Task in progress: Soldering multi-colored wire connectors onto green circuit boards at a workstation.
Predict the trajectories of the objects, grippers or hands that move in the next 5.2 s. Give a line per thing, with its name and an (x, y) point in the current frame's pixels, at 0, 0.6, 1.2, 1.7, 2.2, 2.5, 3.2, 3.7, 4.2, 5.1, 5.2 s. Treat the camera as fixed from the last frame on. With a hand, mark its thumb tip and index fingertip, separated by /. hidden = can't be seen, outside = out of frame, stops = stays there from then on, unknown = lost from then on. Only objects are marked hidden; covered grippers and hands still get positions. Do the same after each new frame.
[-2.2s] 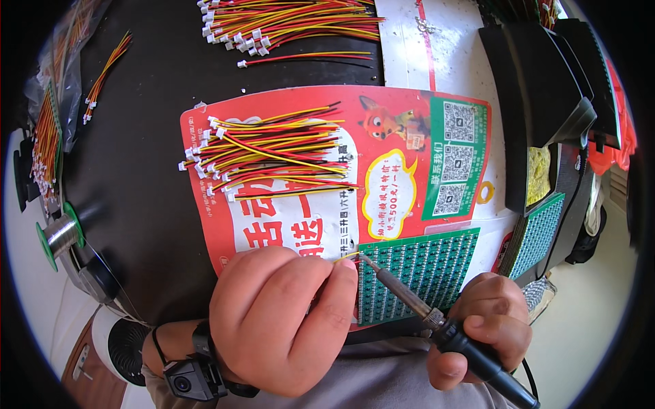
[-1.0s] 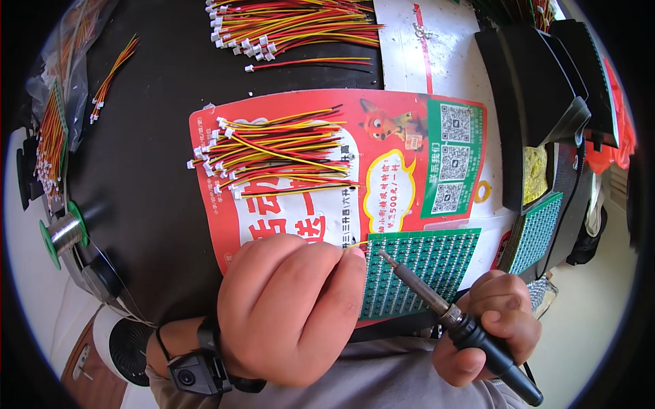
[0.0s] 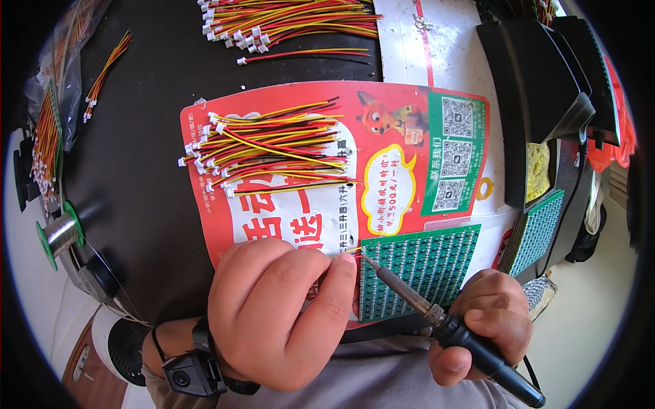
black-handled soldering iron: (451, 331) (449, 333) (447, 332) (453, 332) (461, 333) (469, 333) (497, 311) (488, 318) (487, 315) (478, 317) (477, 317)
red-yellow-black wire connector: (333, 256) (333, 257) (332, 258) (332, 257) (335, 257) (337, 256) (340, 227) (321, 249) stops
red-yellow-black wire connector: (293, 187) (293, 187) (293, 187) (293, 187) (293, 187) (293, 187) (293, 187) (293, 173) (267, 218) (328, 282) (332, 281)
left hand: (315, 269)/(345, 257) (317, 271)/(347, 258) (315, 273)/(347, 259) (320, 272)/(347, 259) (324, 269)/(349, 258) (320, 267)/(347, 259) (318, 249)/(352, 238) (247, 198)/(254, 189) (254, 231)/(250, 233) (325, 289)/(342, 283) (327, 290)/(348, 284)
right hand: (423, 369)/(472, 317) (420, 372)/(470, 319) (416, 369)/(468, 319) (426, 373)/(471, 319) (445, 376)/(488, 316) (458, 387)/(495, 321) (509, 373)/(523, 294) (481, 349)/(511, 296) (462, 341)/(505, 294) (451, 342)/(495, 300) (449, 342)/(493, 301)

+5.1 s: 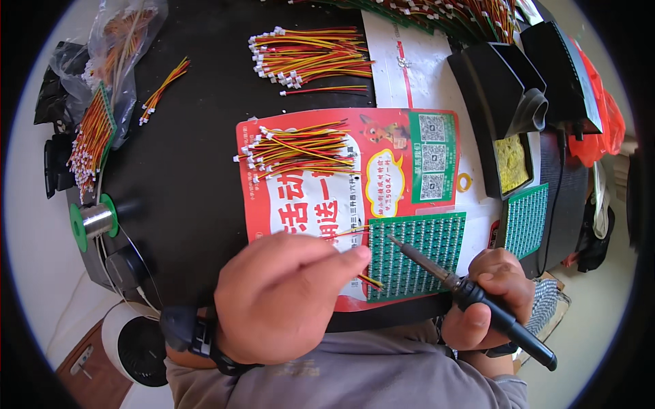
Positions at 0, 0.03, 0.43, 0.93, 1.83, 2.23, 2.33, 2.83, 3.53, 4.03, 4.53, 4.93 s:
black-handled soldering iron: (469, 293) (468, 294) (459, 299) (448, 300) (443, 298) (447, 303) (447, 303) (444, 299) (450, 303) (472, 303) (448, 306) (446, 306)
red-yellow-black wire connector: (338, 266) (341, 267) (338, 265) (342, 248) (342, 248) (342, 253) stops
right hand: (445, 318)/(483, 279) (444, 318)/(482, 279) (430, 315)/(470, 283) (418, 320)/(463, 287) (421, 337)/(463, 292) (424, 335)/(467, 293) (423, 335)/(467, 294) (423, 334)/(465, 290) (434, 337)/(473, 291) (459, 350)/(488, 288) (422, 331)/(461, 295) (421, 329)/(460, 293)

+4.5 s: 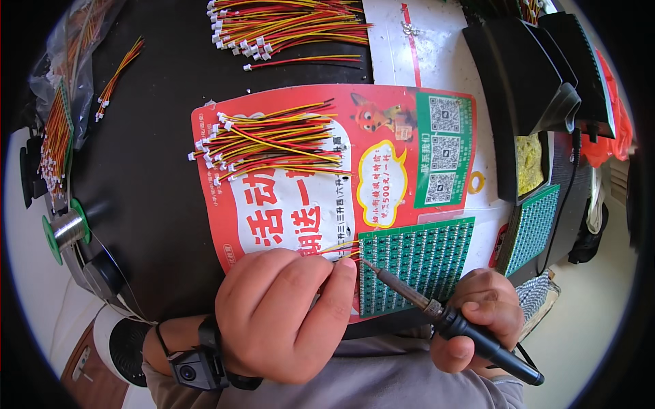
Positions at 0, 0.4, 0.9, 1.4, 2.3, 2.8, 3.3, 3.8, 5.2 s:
black-handled soldering iron: (449, 321) (447, 321) (458, 325) (471, 324) (473, 321) (468, 320) (463, 319) (457, 321) (452, 323)
red-yellow-black wire connector: (332, 261) (332, 261) (333, 261) (341, 247) (316, 255) stops
red-yellow-black wire connector: hidden hidden hidden hidden (259, 255) (319, 314) (336, 290) (326, 275) (333, 257)
left hand: (318, 274)/(346, 262) (317, 277)/(347, 261) (323, 273)/(348, 261) (326, 261)/(340, 251) (244, 260)/(234, 269) (317, 300)/(327, 302) (329, 289)/(353, 283) (328, 276)/(355, 267) (326, 270)/(352, 260)
right hand: (420, 347)/(464, 309) (419, 345)/(463, 307) (430, 365)/(473, 315) (459, 358)/(493, 305) (458, 357)/(490, 304) (445, 353)/(484, 304) (439, 353)/(477, 305) (429, 351)/(471, 310) (436, 356)/(471, 311)

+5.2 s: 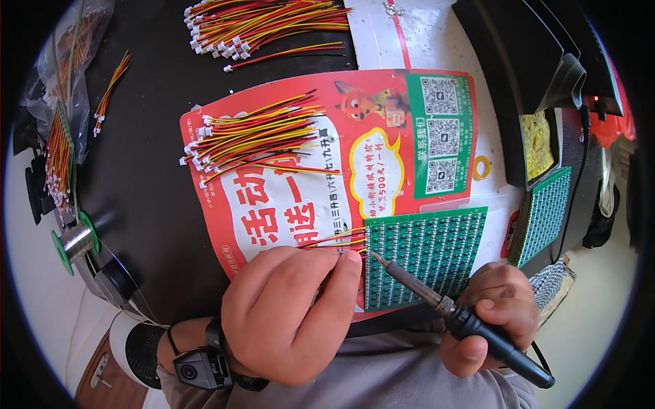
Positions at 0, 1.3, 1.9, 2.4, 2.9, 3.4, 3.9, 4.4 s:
black-handled soldering iron: (461, 320) (460, 321) (457, 322) (460, 324) (478, 320) (477, 316) (474, 315) (468, 317)
red-yellow-black wire connector: (336, 254) (338, 258) (336, 258) (337, 257) (343, 260) (320, 265) stops
red-yellow-black wire connector: (249, 163) (249, 163) (249, 163) (249, 163) (249, 163) (253, 161) (243, 166) (306, 332)
left hand: (329, 268)/(353, 257) (328, 271)/(356, 264) (327, 269)/(354, 261) (326, 270)/(354, 261) (325, 270)/(351, 264) (201, 189)/(195, 186) (201, 196)/(195, 176) (293, 308)/(308, 303)
right hand: (444, 356)/(481, 307) (449, 356)/(482, 306) (438, 354)/(481, 303) (445, 356)/(484, 305) (458, 353)/(498, 306) (459, 345)/(496, 295) (451, 342)/(490, 297) (442, 341)/(483, 300)

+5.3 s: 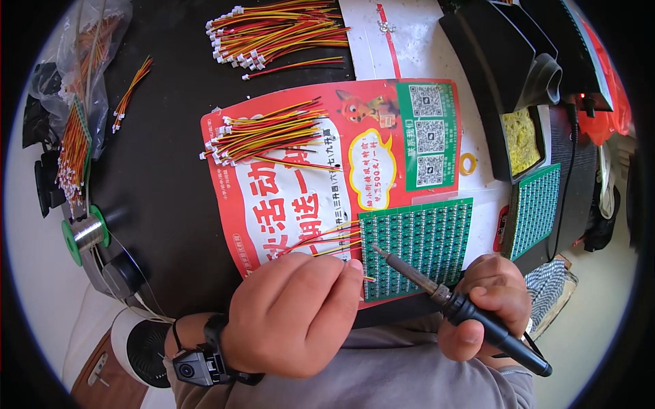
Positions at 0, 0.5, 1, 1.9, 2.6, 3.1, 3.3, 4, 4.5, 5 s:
red-yellow-black wire connector: (338, 274) (336, 259) (338, 259) (341, 257) (334, 254) stops
left hand: (333, 277)/(353, 264) (334, 270)/(347, 258) (332, 271)/(350, 259) (333, 267)/(352, 255) stops
right hand: (435, 330)/(473, 294) (424, 332)/(466, 296) (421, 333)/(464, 297) (449, 343)/(475, 300) (417, 337)/(463, 297) (420, 339)/(465, 299) (418, 339)/(463, 298) (443, 343)/(473, 298) (432, 340)/(468, 297) (439, 346)/(471, 301)

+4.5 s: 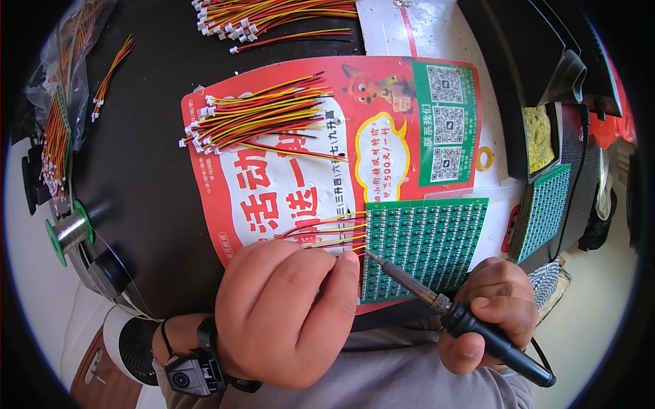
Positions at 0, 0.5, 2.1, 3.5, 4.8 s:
black-handled soldering iron: (457, 319) (457, 323) (471, 313) (473, 317) (469, 323)
red-yellow-black wire connector: (336, 255) (334, 255) (315, 257) stops
red-yellow-black wire connector: (285, 152) (285, 152) (270, 159) (269, 173) (324, 308)
left hand: (324, 268)/(351, 256) (325, 270)/(350, 255) (236, 165)/(243, 150) (248, 236)/(211, 126) (320, 297)/(338, 282)
right hand: (440, 350)/(478, 303) (448, 357)/(481, 309) (472, 345)/(493, 296) (468, 345)/(493, 299) (446, 355)/(487, 309)

